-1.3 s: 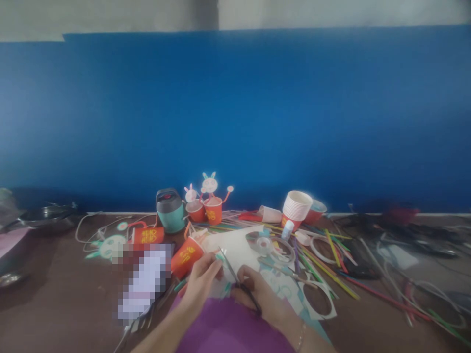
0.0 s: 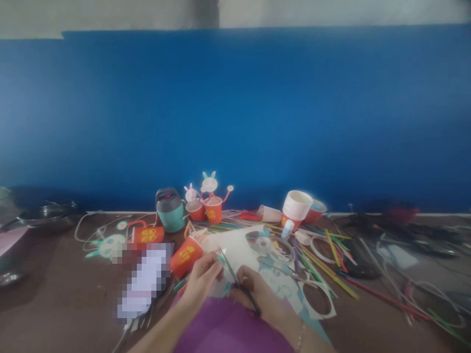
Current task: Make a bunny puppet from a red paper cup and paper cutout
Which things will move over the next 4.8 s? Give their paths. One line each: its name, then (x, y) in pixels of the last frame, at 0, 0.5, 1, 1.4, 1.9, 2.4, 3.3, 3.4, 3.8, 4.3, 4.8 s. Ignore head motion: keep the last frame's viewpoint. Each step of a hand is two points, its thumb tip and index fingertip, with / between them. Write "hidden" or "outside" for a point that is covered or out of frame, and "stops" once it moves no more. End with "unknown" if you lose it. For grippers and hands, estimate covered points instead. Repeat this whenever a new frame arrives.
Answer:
black-handled scissors: (238, 281) (237, 281) (237, 281) (236, 281) (237, 281) (237, 281) (242, 263) (239, 263) (250, 256) (244, 266) (237, 277)
small teal and white paper cutout: (222, 258) (222, 259) (222, 260) (223, 261) (223, 262) (224, 263) (224, 272) (225, 275) (222, 265) (222, 259) (222, 265)
left hand: (225, 261)/(220, 274) (223, 262)/(219, 275) (225, 263)/(219, 277) (226, 265)/(220, 279) (226, 266)/(219, 279) (224, 268)/(217, 278) (226, 270)/(217, 273) (227, 272)/(218, 275) (229, 269)/(219, 263) (227, 260)/(225, 261) (225, 258)/(219, 264)
right hand: (230, 293)/(243, 286) (229, 292)/(244, 287) (230, 292)/(244, 287) (229, 293)/(244, 287) (230, 295)/(243, 287) (232, 298)/(245, 288) (241, 274)/(241, 262) (241, 276)/(239, 263) (243, 266)/(245, 256) unknown

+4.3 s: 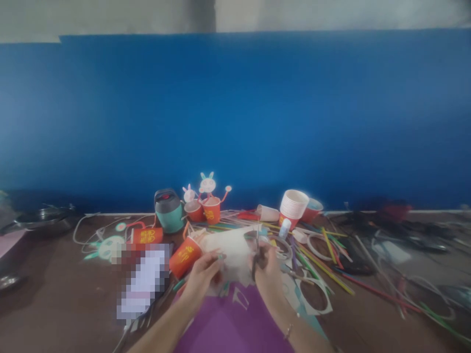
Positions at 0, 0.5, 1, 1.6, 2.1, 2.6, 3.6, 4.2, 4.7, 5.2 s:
black-handled scissors: (242, 265) (236, 276) stops
left hand: (226, 259)/(224, 260) (224, 257)/(218, 264) (225, 260)/(218, 270) stops

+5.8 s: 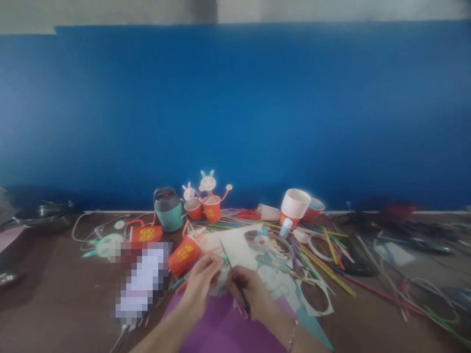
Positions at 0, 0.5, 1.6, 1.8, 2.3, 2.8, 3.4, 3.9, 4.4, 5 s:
black-handled scissors: (233, 276) (243, 266) (234, 275) (234, 276) (234, 276) (234, 276) (234, 276) (234, 275) (242, 264) (242, 266)
left hand: (224, 259)/(217, 269) (233, 267)/(227, 272) (226, 262)/(221, 267) (226, 261)/(220, 267) (226, 262)/(221, 268) (225, 262)/(219, 268) (225, 261)/(220, 267) (224, 260)/(219, 267) (222, 262)/(218, 270) (222, 288)/(222, 288)
right hand: (226, 284)/(234, 293) (232, 270)/(235, 271) (221, 284)/(228, 289) (221, 284)/(228, 290) (221, 285)/(229, 289) (222, 284)/(229, 289) (223, 284)/(232, 291) (225, 286)/(231, 291) (233, 272)/(239, 278) (232, 271)/(237, 275)

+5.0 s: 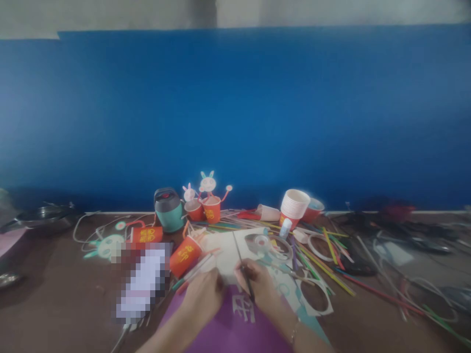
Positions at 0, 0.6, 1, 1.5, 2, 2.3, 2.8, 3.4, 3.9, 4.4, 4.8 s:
black-handled scissors: (242, 267) (238, 272) (234, 276) stops
left hand: (222, 289)/(222, 288) (229, 261)/(221, 262) (228, 260)/(220, 269) (230, 261)/(221, 269) (229, 260)/(222, 269) (229, 261)/(222, 269) (229, 261)/(222, 269) (228, 260)/(222, 268) (228, 259)/(222, 268) (227, 260)/(221, 267) (226, 259)/(220, 265)
right hand: (232, 271)/(237, 275) (228, 280)/(232, 279) (228, 288)/(228, 285) (225, 288)/(230, 289) (226, 285)/(234, 291) (225, 284)/(233, 291) (223, 285)/(232, 291) (222, 284)/(232, 291) (225, 285)/(235, 292) stops

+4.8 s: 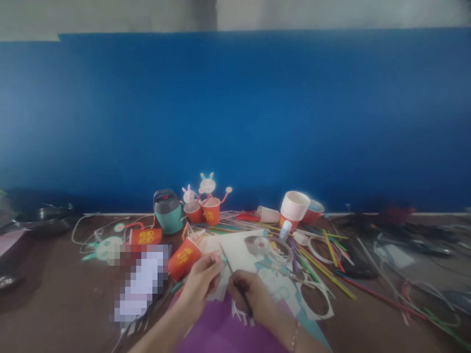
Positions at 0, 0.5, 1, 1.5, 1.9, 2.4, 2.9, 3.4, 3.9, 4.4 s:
black-handled scissors: (235, 279) (241, 270) (238, 275) (234, 280) (234, 280) (234, 280) (234, 280) (234, 280) (235, 279) (248, 258)
small teal and white paper cutout: (222, 259) (231, 276) (231, 270) (221, 258) stops
left hand: (226, 261)/(219, 268) (231, 279)/(227, 278) (234, 269)/(227, 278) (224, 261)/(222, 263) (225, 263)/(223, 265) (226, 263)/(223, 265) (224, 262)/(222, 264) (224, 263)/(221, 266) (224, 263)/(222, 266) (221, 258)/(221, 269)
right hand: (225, 288)/(234, 295) (232, 278)/(238, 282) unknown

